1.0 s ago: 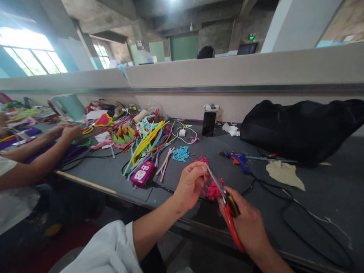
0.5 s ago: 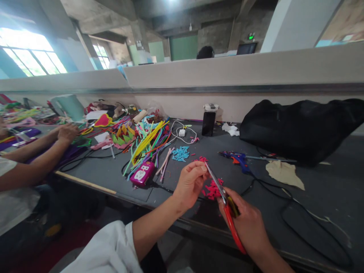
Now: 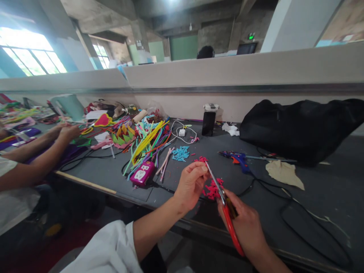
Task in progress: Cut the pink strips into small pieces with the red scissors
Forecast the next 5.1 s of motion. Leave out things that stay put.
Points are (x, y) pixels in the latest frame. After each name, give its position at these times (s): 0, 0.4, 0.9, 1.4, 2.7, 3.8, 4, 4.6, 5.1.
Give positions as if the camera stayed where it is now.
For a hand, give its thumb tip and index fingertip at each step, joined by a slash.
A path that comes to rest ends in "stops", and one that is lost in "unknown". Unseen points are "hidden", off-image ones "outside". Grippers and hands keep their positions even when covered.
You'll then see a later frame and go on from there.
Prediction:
red-handled scissors: (225, 203) (238, 196) (240, 195) (245, 191) (224, 202) (232, 201) (244, 198) (243, 198) (241, 196)
small pink strip piece: (206, 166) (217, 177) (226, 193) (229, 192) (205, 167) (209, 170) (222, 185) (226, 193) (213, 172)
left hand: (208, 169)/(207, 168) (217, 179)/(216, 180) (225, 198)/(223, 201) (229, 204)/(228, 203) (207, 168)/(205, 169) (210, 173)/(208, 173) (220, 190)/(221, 188) (226, 201)/(225, 200) (214, 177)/(214, 178)
right hand: (222, 202)/(219, 191) (229, 193)/(228, 183) (231, 193)/(229, 181) (232, 191)/(232, 181) (220, 200)/(219, 189) (225, 197)/(225, 187) (231, 193)/(233, 180) (232, 194)/(233, 180) (229, 192)/(230, 182)

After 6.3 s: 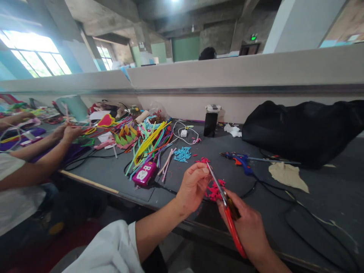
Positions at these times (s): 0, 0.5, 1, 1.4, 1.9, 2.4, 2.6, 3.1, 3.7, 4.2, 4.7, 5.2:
red-handled scissors: (226, 206) (236, 201) (244, 201) (246, 201) (244, 200) (240, 200) (238, 196) (225, 195) (226, 196) (227, 196) (232, 196) (227, 196)
small pink strip piece: (208, 167) (206, 163) (200, 165) hidden hidden hidden hidden hidden hidden hidden hidden hidden
small pink strip piece: hidden hidden hidden hidden hidden hidden (213, 176) (203, 162) (205, 164) (207, 164) (209, 168) (205, 164)
left hand: (210, 170)/(208, 170) (206, 166)/(206, 167) (197, 164)/(200, 165) (214, 180)/(217, 180) (212, 187)/(214, 188) (213, 186)/(215, 187) (211, 179)/(212, 179) (203, 165)/(202, 166) (206, 167)/(204, 167) (207, 166)/(206, 167) (210, 172)/(209, 171) (205, 166)/(204, 166)
right hand: (223, 203)/(220, 191) (228, 197)/(227, 190) (235, 197)/(234, 189) (236, 197)/(235, 189) (235, 197)/(234, 189) (232, 196)/(231, 188) (230, 193)/(229, 185) (225, 194)/(222, 181) (228, 196)/(223, 184) (230, 198)/(224, 185) (230, 195)/(229, 184) (226, 196)/(223, 183)

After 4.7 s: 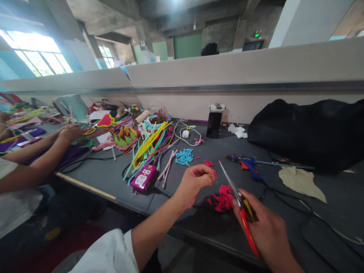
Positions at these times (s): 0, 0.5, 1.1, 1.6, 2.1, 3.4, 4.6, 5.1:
red-handled scissors: (240, 206) (234, 206) (235, 208) (235, 208) (236, 209) (251, 200) (232, 209) (233, 210)
small pink strip piece: (215, 174) (210, 171) (211, 171) (212, 171) (212, 171) (236, 202) (212, 171) (213, 171)
left hand: (216, 180)/(215, 179) (211, 173)/(209, 173) (213, 176)/(210, 175) (213, 175)/(210, 174) (214, 176)/(211, 175) (234, 210)/(232, 208) (213, 174)/(212, 174) (214, 174)/(212, 175)
right hand: (238, 205)/(236, 191) (234, 205)/(230, 190) (236, 207)/(230, 194) (237, 206)/(231, 193) (238, 208)/(230, 195) (240, 201)/(240, 188) (229, 206)/(228, 195) (230, 207)/(228, 195)

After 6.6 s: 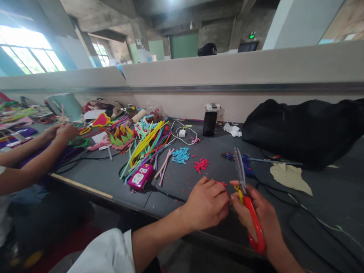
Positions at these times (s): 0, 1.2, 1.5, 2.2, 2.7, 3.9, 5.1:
red-handled scissors: (245, 195) (225, 205) (225, 206) (229, 204) (247, 203) (226, 205) (242, 200)
small pink strip piece: (230, 198) (206, 170) (206, 170) (209, 171) (227, 196) (206, 169) (201, 165)
left hand: (228, 206)/(229, 207) (207, 172)/(205, 173) (208, 173)/(206, 174) (208, 174)/(206, 174) (232, 203)/(228, 203) (208, 172)/(207, 175) (201, 166)/(202, 168)
right hand: (233, 196)/(232, 185) (222, 203)/(222, 191) (223, 204)/(222, 192) (226, 201)/(226, 191) (235, 198)/(233, 185) (222, 203)/(223, 191) (233, 197)/(233, 190)

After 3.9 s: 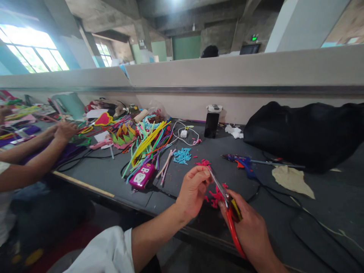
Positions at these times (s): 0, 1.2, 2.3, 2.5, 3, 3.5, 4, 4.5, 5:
red-handled scissors: (227, 206) (244, 202) (247, 203) (245, 204) (242, 203) (241, 203) (234, 203) stops
small pink strip piece: (209, 170) (203, 166) hidden hidden hidden hidden hidden hidden hidden
small pink strip piece: hidden hidden hidden (216, 183) (217, 175) (217, 174) (213, 169) stops
left hand: (211, 173)/(209, 176) (202, 167)/(203, 169) (214, 185)/(216, 186) (214, 184)/(216, 183) (218, 178)/(218, 179) (219, 178)/(217, 178) (214, 170)/(214, 170) (215, 172)/(216, 175) (216, 173)/(216, 175)
right hand: (223, 204)/(224, 192) (235, 198)/(235, 191) (238, 202)/(239, 192) (237, 202)/(238, 192) (236, 202)/(237, 192) (237, 203)/(236, 193) (236, 204)/(232, 192) (238, 205)/(233, 192) (239, 206)/(234, 194)

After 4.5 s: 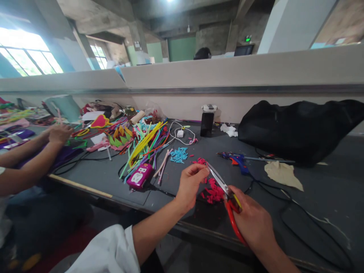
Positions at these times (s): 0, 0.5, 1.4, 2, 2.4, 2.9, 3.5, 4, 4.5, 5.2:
red-handled scissors: (228, 198) (229, 199) (244, 203) (245, 198) (237, 199) (223, 200) (224, 203) (224, 204) (238, 201) (245, 195)
small pink strip piece: (208, 168) (208, 168) (229, 197) (229, 199) (217, 178) (203, 167) (205, 168) (204, 167) (218, 182) (229, 196)
left hand: (209, 169)/(210, 171) (210, 169)/(210, 172) (232, 201)/(230, 205) (228, 202)/(230, 202) (217, 180)/(215, 182) (206, 170)/(203, 171) (207, 171)/(204, 171) (207, 171)/(204, 170) (219, 186)/(217, 185) (226, 202)/(226, 202)
right hand: (232, 200)/(227, 188) (232, 200)/(228, 189) (234, 197)/(235, 183) (235, 195)/(235, 183) (230, 196)/(232, 183) (223, 202)/(221, 187) (222, 201)/(220, 190) (223, 202)/(219, 191) (227, 198)/(228, 187) (233, 193)/(233, 183)

